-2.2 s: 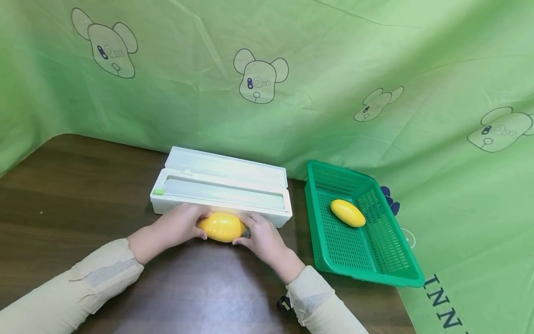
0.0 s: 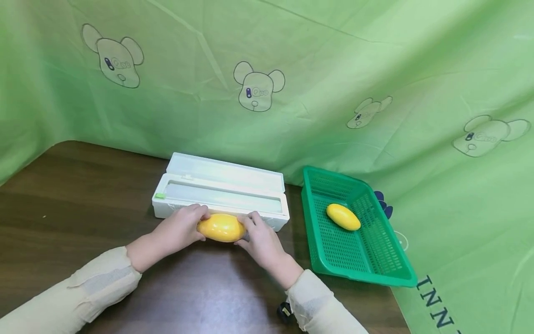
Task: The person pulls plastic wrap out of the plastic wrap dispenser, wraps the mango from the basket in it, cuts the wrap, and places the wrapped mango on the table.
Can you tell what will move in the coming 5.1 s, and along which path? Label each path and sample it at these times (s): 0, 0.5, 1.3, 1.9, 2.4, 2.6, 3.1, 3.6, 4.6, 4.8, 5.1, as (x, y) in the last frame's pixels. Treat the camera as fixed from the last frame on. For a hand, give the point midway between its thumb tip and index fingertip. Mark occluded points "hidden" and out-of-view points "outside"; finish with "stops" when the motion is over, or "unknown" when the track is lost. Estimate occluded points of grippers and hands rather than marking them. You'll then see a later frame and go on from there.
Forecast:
left hand: (209, 232) (209, 232) (208, 235) (206, 236) (206, 236) (206, 236) (208, 237) (211, 234) (213, 223) stops

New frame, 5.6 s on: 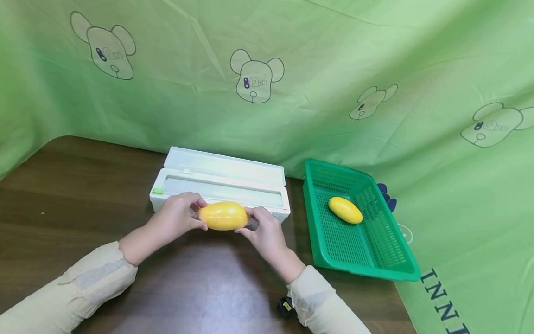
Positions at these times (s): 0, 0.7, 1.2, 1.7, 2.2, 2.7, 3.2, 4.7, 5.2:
yellow mango: (224, 215) (222, 221) (222, 223) stops
left hand: (211, 220) (209, 226) stops

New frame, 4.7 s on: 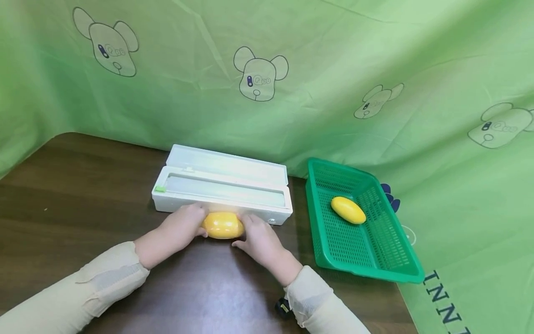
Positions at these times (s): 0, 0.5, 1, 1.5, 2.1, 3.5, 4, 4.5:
yellow mango: (224, 225) (223, 228) (222, 224) (223, 225) (222, 229) (217, 234) (210, 242) (210, 242)
clear plastic wrap sheet: (224, 215) (223, 217) (222, 214) (223, 214) (222, 219) (212, 225) (186, 237) (186, 237)
left hand: (211, 230) (211, 229) (210, 230) (211, 230) (210, 233) (166, 182) (170, 179) (172, 184)
right hand: (240, 230) (242, 230) (241, 229) (242, 229) (240, 233) (237, 232) (190, 198) (163, 191)

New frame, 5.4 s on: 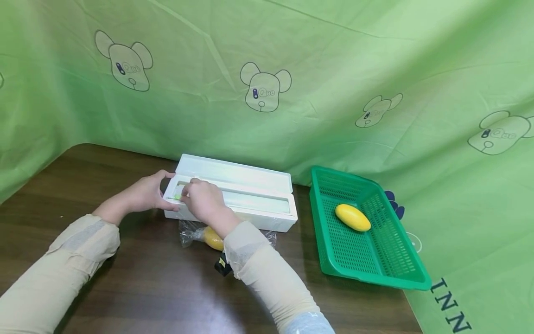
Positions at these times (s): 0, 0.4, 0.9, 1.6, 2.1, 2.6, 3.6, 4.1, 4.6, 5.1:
yellow mango: (217, 239) (217, 239) (217, 239) (217, 239) (217, 239) (217, 239) (217, 249) (223, 249) (225, 246) (228, 250)
clear plastic wrap sheet: (196, 234) (196, 234) (196, 234) (196, 234) (196, 234) (196, 234) (211, 235) (216, 238) (220, 235) (228, 237)
green slide cutter of the wrap dispenser: (179, 197) (203, 200) (230, 204) (252, 207) (269, 210) (275, 210) (291, 213) stops
left hand: (179, 192) (179, 193) (179, 192) (178, 192) (178, 192) (178, 192) (179, 193) (174, 192) (200, 213) (224, 251)
right hand: (185, 198) (208, 201) (235, 205) (257, 208) (276, 213) (282, 213) (234, 252) (235, 251) (235, 249) (245, 240)

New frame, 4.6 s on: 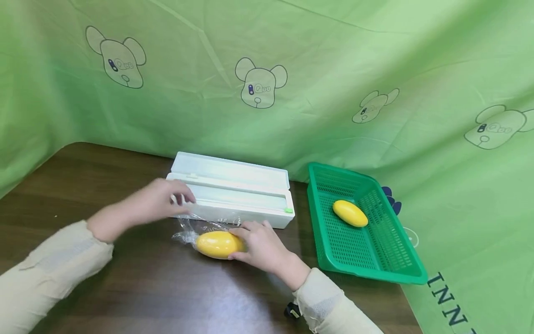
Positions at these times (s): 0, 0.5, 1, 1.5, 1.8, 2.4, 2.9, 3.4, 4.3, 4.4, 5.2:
clear plastic wrap sheet: (215, 233) (224, 234) (228, 235) (231, 237) (229, 237) (223, 239) (224, 238) (224, 242) (219, 235) stops
left hand: (196, 211) (221, 249) (225, 248) (226, 247) (225, 243) (226, 238) (228, 237) (229, 240) (217, 223) stops
right hand: (233, 247) (242, 238) (253, 239) (264, 222) (261, 224) (237, 254) (235, 273) (235, 242) stops

